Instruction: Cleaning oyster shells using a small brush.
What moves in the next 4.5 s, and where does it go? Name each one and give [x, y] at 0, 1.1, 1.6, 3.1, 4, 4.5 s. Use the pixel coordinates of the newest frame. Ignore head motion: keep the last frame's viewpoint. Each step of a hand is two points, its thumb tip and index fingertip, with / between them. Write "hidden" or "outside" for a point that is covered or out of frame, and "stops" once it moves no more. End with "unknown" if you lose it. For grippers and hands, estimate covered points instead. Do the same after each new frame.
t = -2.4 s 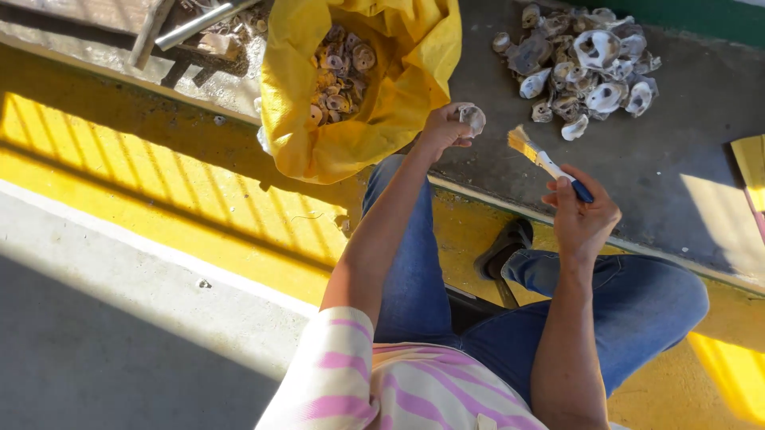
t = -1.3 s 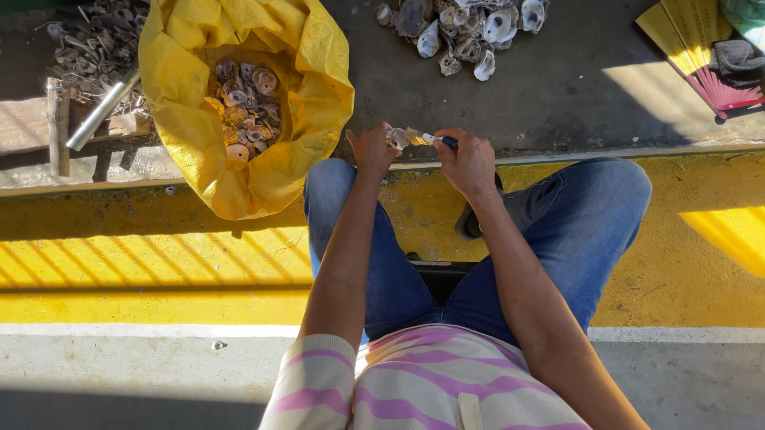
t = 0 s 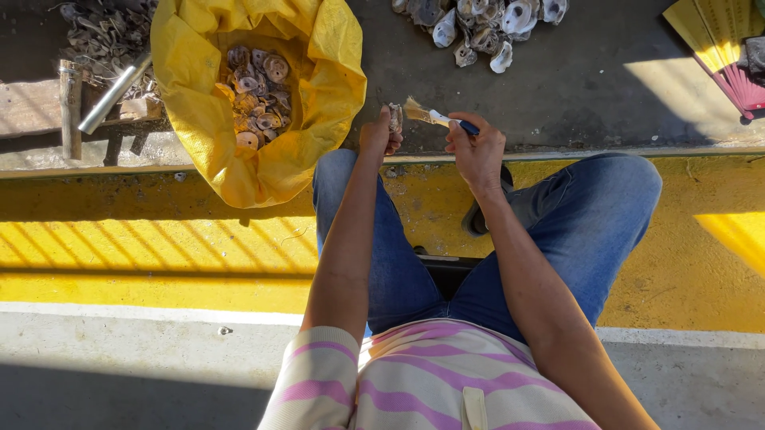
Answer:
small paintbrush with blue and white handle: [440, 118] [436, 120] [440, 132] [430, 123] [427, 150] [422, 146]
left hand: [388, 105]/[397, 131] [388, 106]/[385, 124] [405, 145]/[395, 123] [373, 110]/[390, 131] [261, 110]/[262, 102] [277, 114]/[256, 111]
right hand: [454, 122]/[452, 115] [447, 125]/[447, 117] [452, 130]/[452, 127] [440, 127]/[440, 119] [430, 149]/[433, 141] [426, 151]/[428, 142]

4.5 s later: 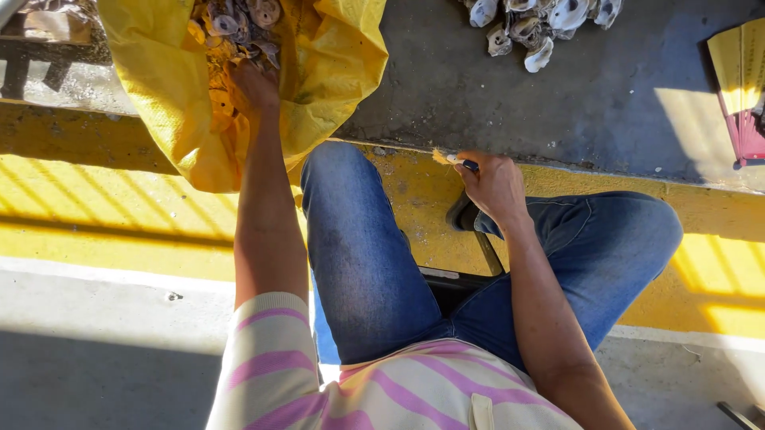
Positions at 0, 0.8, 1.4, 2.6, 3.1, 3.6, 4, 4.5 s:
small paintbrush with blue and white handle: [455, 160] [480, 150] [489, 153] [466, 155] [474, 148] [486, 152] [481, 160] [470, 168]
small pale oyster shell: hidden [418, 118] [420, 131] [422, 133] [415, 133] [505, 18] hidden hidden
left hand: [269, 71]/[243, 63] [405, 115]/[402, 116] [425, 145]/[420, 135] [419, 140]/[422, 112] [412, 138]/[414, 112] [507, 41]/outside [300, 50]/[301, 39] [279, 95]/[279, 90]
right hand: [460, 168]/[462, 157] [498, 150]/[493, 146] [509, 150]/[504, 148] [478, 156]/[474, 150] [491, 147]/[486, 144] [499, 146]/[495, 145] [493, 155]/[489, 151] [478, 166]/[478, 158]

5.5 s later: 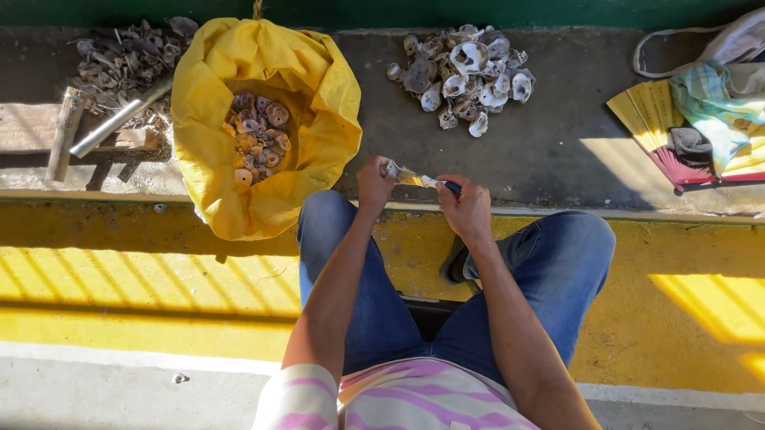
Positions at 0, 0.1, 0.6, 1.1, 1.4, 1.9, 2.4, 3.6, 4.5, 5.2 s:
small paintbrush with blue and white handle: [429, 182] [430, 179] [433, 191] [432, 179] [437, 173] [442, 171] [444, 183] [406, 170] [431, 138] [396, 182]
oval speckled oyster shell: [391, 171] [391, 178] [389, 172] [396, 175] [387, 177] [397, 180] [388, 157] [382, 154] [387, 149] [366, 136]
left hand: [392, 175]/[388, 163] [387, 179]/[385, 169] [386, 173]/[382, 165] [394, 177]/[395, 169] [394, 181]/[387, 163] [392, 183]/[387, 169] [384, 166]/[375, 156] [380, 160]/[373, 147] [382, 163]/[376, 153] [366, 147]/[357, 140]
right hand: [441, 184]/[441, 178] [442, 186]/[442, 176] [437, 191]/[440, 184] [446, 177]/[444, 176] [452, 173]/[447, 170] [454, 171]/[451, 169] [443, 192]/[450, 186] [409, 171]/[413, 164] [426, 154]/[430, 145] [395, 192]/[388, 179]

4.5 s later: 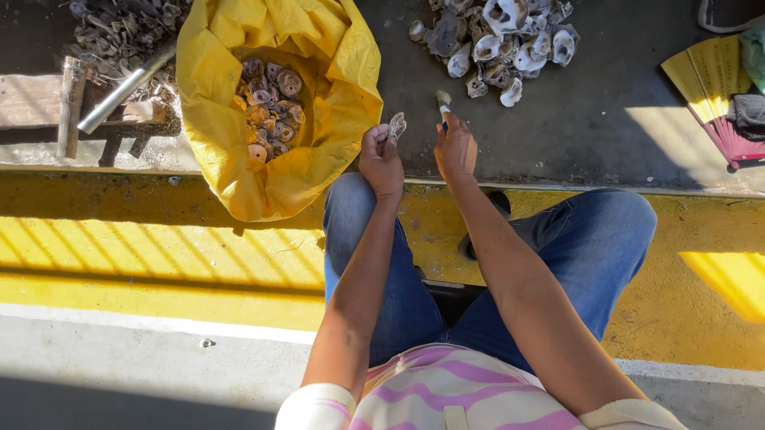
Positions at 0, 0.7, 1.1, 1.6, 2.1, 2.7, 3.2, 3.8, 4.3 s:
small paintbrush with blue and white handle: [445, 111] [406, 160] [416, 155] [467, 160] [459, 141] [472, 165] [448, 174] [444, 174] [458, 151]
oval speckled oyster shell: [397, 125] [374, 111] [382, 121] [400, 136] [400, 143] [462, 35] hidden hidden hidden
small round oyster shell: hidden hidden hidden hidden hidden hidden hidden [292, 131] [396, 152]
left hand: [392, 141]/[384, 130] [374, 124]/[364, 116] [380, 131]/[372, 122] [395, 141]/[387, 131] [393, 144]/[389, 136] [474, 49]/[469, 35] [279, 141]/[280, 134] [290, 136]/[287, 138] [395, 155]/[392, 151]
right hand: [439, 130]/[444, 119] [405, 172]/[397, 158] [425, 169]/[426, 155] [462, 173]/[472, 164] [483, 145]/[476, 139] [481, 164]/[478, 161] [452, 175]/[453, 168] [451, 180]/[453, 170] [477, 154]/[471, 147]

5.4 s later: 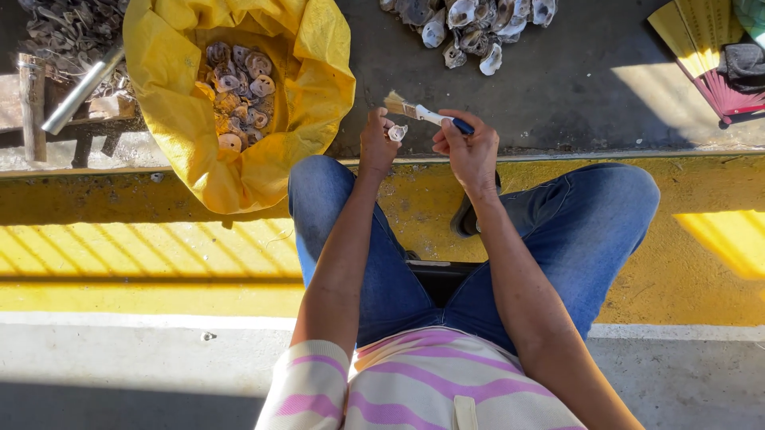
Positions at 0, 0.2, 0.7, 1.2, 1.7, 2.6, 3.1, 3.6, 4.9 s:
small paintbrush with blue and white handle: [428, 115] [428, 137] [427, 137] [441, 116] [435, 134] [444, 127] [412, 157] [419, 146] [435, 133]
small round oyster shell: [397, 133] [391, 132] [390, 133] [392, 128] [387, 126] [380, 120] [395, 35] hidden hidden
left hand: [399, 140]/[387, 120] [401, 136]/[381, 108] [399, 139]/[382, 107] [399, 134]/[397, 132] [395, 129]/[393, 127] [384, 123]/[382, 121] [407, 48]/[399, 47] [270, 105]/[267, 97] [389, 121]/[398, 115]
right hand: [445, 123]/[439, 116] [441, 136]/[441, 132] [439, 138]/[440, 133] [456, 122]/[450, 117] [452, 134]/[450, 131] [445, 132]/[450, 122] [418, 162]/[423, 156] [425, 151]/[427, 142] [463, 131]/[454, 125]

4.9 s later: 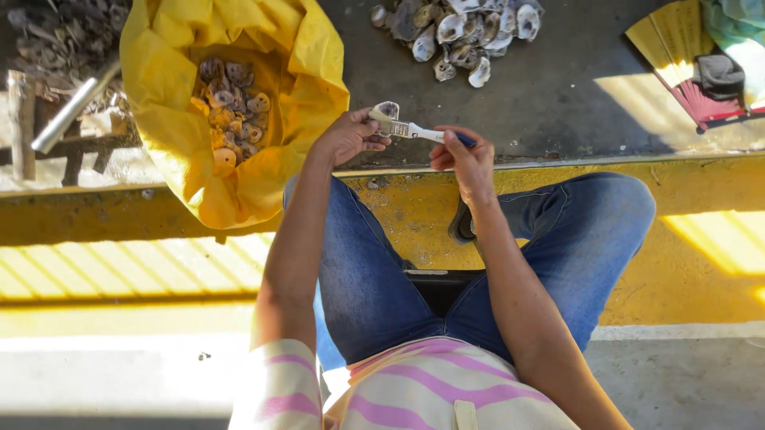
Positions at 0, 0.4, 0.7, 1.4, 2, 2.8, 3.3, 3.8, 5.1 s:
small paintbrush with blue and white handle: [423, 133] [438, 142] [438, 140] [425, 142] [447, 122] [430, 118] [431, 128] [407, 137] [433, 138]
round cupped oyster shell: [385, 113] [383, 139] [384, 138] [383, 130] [398, 126] [380, 123] [374, 129] [368, 117] [364, 117]
left hand: [378, 122]/[387, 116] [379, 141]/[384, 142] [380, 140]/[385, 140] [384, 137]/[381, 126] [375, 146]/[378, 127] [376, 121]/[377, 123] [368, 128]/[369, 129] [363, 119]/[364, 117] [353, 118]/[355, 118]
right hand: [451, 130]/[441, 124] [445, 142]/[443, 140] [449, 143]/[447, 140] [443, 140]/[437, 138] [462, 125]/[457, 121] [453, 121]/[445, 119] [444, 133]/[441, 130] [415, 152]/[412, 143] [440, 136]/[441, 133]

